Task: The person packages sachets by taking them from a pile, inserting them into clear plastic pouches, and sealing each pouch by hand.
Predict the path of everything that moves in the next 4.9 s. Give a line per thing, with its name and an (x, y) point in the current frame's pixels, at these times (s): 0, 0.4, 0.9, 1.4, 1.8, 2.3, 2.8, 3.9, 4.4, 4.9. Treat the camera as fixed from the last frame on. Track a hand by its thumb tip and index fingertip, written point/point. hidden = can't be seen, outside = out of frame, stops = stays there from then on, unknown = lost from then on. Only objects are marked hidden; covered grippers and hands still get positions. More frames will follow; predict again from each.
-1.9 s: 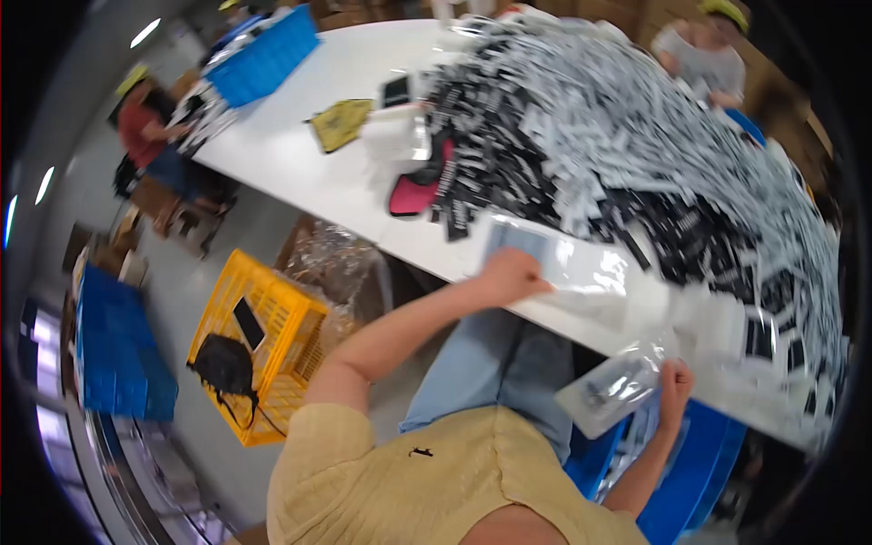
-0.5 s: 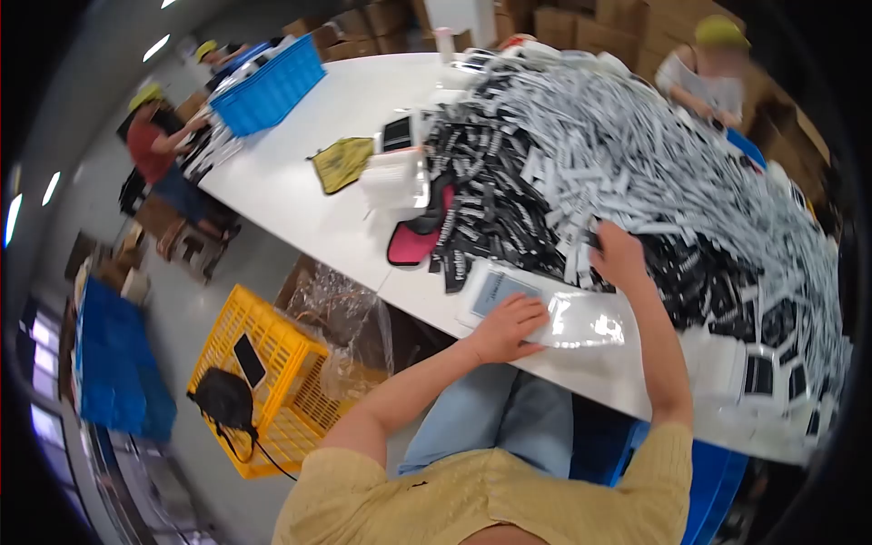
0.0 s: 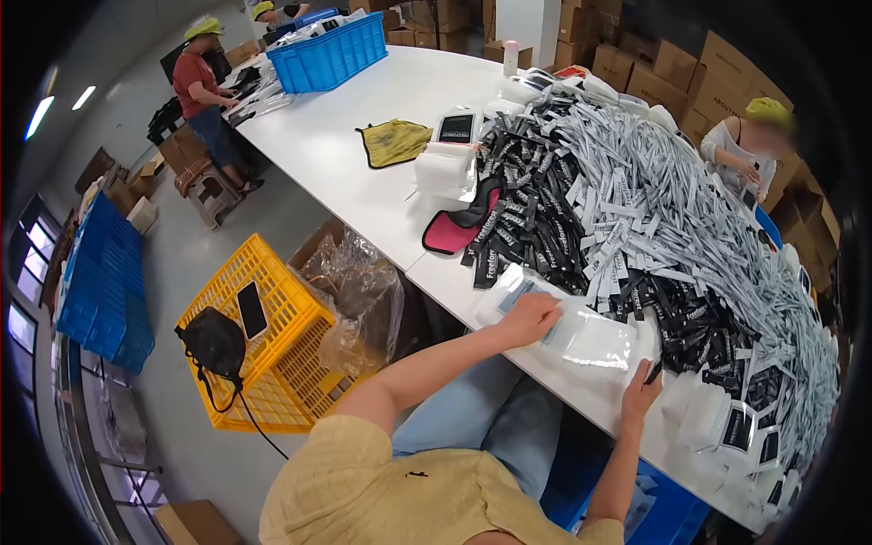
clear plastic pouch: (565, 324) (561, 321) (597, 310) (624, 318) (624, 301) (617, 297) (591, 260) (567, 276) (577, 273) (576, 274)
black sachet: (653, 372) (643, 341) (625, 352) (606, 358) (618, 341) (615, 346) (600, 348) (579, 284) (590, 266) (588, 262)
white sachet: hidden (633, 338) (619, 347) (599, 350) (612, 341) (609, 343) (594, 345) (551, 281) (559, 263) (560, 267)
left hand: (557, 319)/(564, 311) (582, 367)/(603, 351) (596, 347)/(602, 347) (586, 331)/(598, 329) (601, 326)/(605, 321) (594, 319)/(605, 310) (589, 316)/(626, 289) (575, 350)/(604, 311) (576, 283)/(576, 272) (578, 296)/(576, 279)
right hand: (645, 361)/(637, 375) (617, 343)/(613, 355) (600, 348)/(607, 352) (598, 356)/(605, 353) (603, 335)/(610, 335) (597, 339)/(603, 338) (586, 349)/(592, 344) (584, 325)/(579, 327) (584, 326)/(586, 323) (587, 320)/(593, 317)

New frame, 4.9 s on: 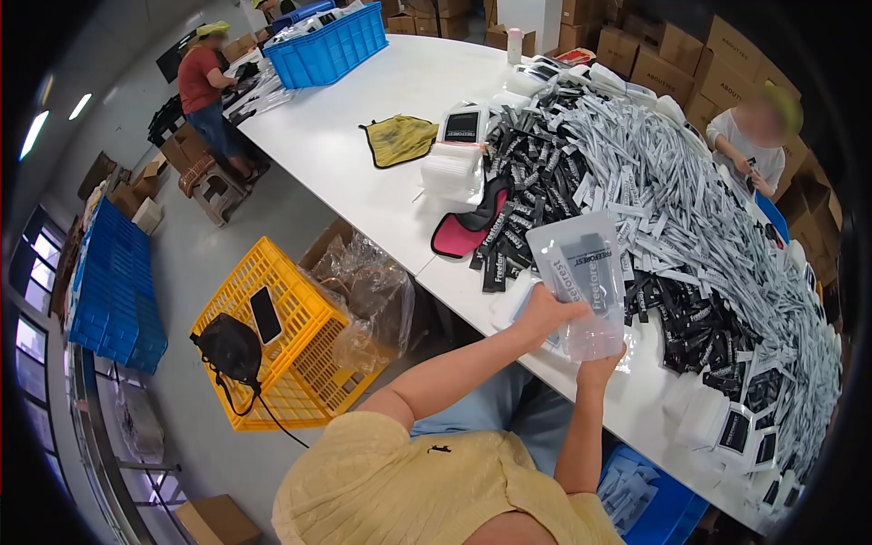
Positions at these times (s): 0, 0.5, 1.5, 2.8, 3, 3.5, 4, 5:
clear plastic pouch: (582, 285) (546, 341) (544, 369) (653, 491) hidden hidden hidden hidden
clear plastic pouch: (559, 324) (559, 324) (559, 324) (559, 324) (559, 324) (559, 324) (559, 324) (615, 311)
black sachet: (594, 272) (573, 304) (521, 372) hidden hidden hidden hidden hidden
white sachet: (567, 277) (559, 310) (539, 383) hidden hidden hidden hidden hidden
black sachet: hidden hidden hidden (654, 301) (645, 241) (652, 248) (659, 345) (640, 339)
white sachet: hidden hidden hidden hidden hidden (658, 231) (654, 256) (633, 337)
left hand: (583, 307)/(582, 289) (562, 337)/(590, 320) (560, 347)/(560, 343) (563, 357)/(579, 333) (563, 357)/(581, 333) (560, 358)/(575, 333) (561, 351)/(571, 331) (619, 346)/(626, 332)
right hand: (591, 328)/(597, 324) (566, 356)/(559, 352) (578, 355)/(578, 354) (653, 300)/(654, 300) (634, 241)/(637, 247) (644, 246)/(650, 246) (660, 334)/(656, 339) (619, 334)/(626, 337)

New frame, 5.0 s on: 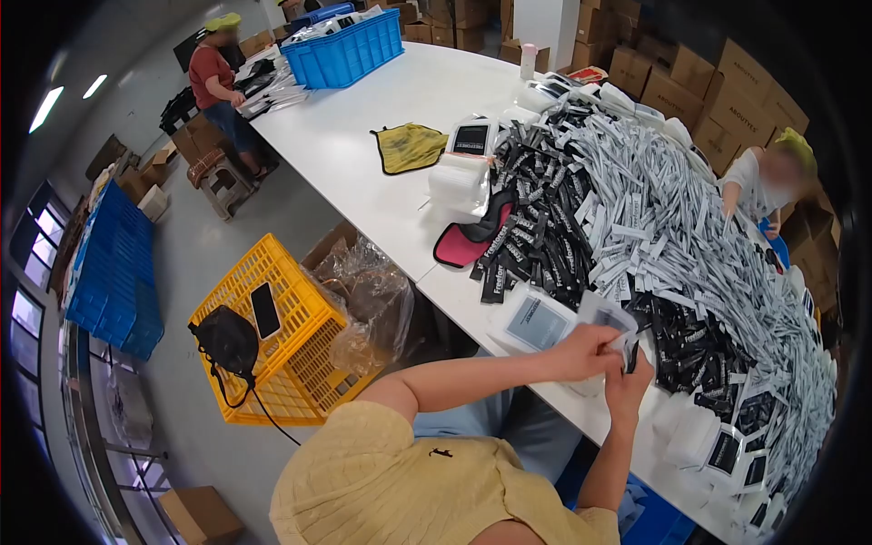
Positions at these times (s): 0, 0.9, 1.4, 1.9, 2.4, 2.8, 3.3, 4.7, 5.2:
clear plastic pouch: (609, 327) (617, 308) (625, 260) (614, 261) (599, 278) (590, 323) (604, 304) (550, 369) (555, 367)
black sachet: (632, 356) (618, 348) (645, 329) (613, 296) (603, 278) (589, 308) (605, 295) (528, 366) (531, 366)
white sachet: (625, 353) (610, 345) (639, 324) (611, 302) (583, 279) (583, 290) (582, 303) (535, 385) (536, 385)
left hand: (612, 361)/(619, 349) (599, 331)/(610, 326) (610, 312)/(637, 293) (604, 320)/(627, 285) (592, 355)/(627, 318) (581, 317)/(610, 291) (586, 293)/(592, 280) (571, 340)/(563, 344) (569, 350)/(555, 351)
right hand: (612, 349)/(619, 353) (607, 345)/(612, 344) (627, 326)/(636, 320) (605, 321)/(595, 318) (603, 333)/(602, 331) (592, 341)/(590, 332) (595, 337)/(602, 330) (578, 355)/(579, 355) (572, 363)/(575, 371)

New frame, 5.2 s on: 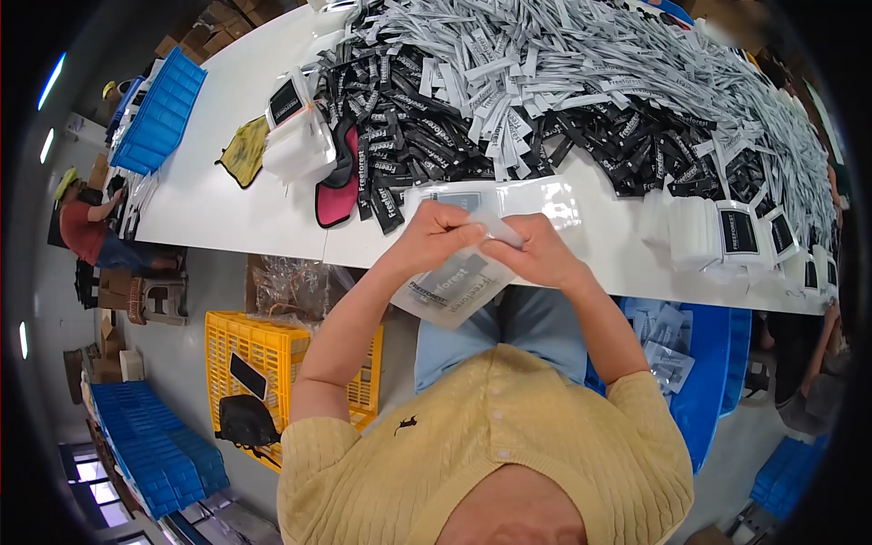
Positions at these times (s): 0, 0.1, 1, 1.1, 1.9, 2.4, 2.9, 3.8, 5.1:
clear plastic pouch: (459, 270) (461, 267) (614, 392) (616, 387) (626, 341) (626, 341) (626, 341) hidden hidden
bunch of black sachets: hidden hidden (358, 211) (358, 211) (358, 211) (358, 211) (358, 211) (371, 193) (526, 113)
left hand: (479, 232)/(466, 242) (471, 227)/(461, 237) (506, 502)/(551, 489) outside outside outside (650, 474)/(657, 465) (524, 260)/(522, 212) (499, 249)/(500, 216)
right hand: (489, 245)/(502, 249) (496, 241)/(510, 246) (669, 319)/(666, 315) (670, 331)/(668, 328) (659, 353)/(656, 353) (669, 313)/(669, 308) (637, 188)/(631, 180) (382, 220)/(375, 207) (542, 125)/(549, 120)

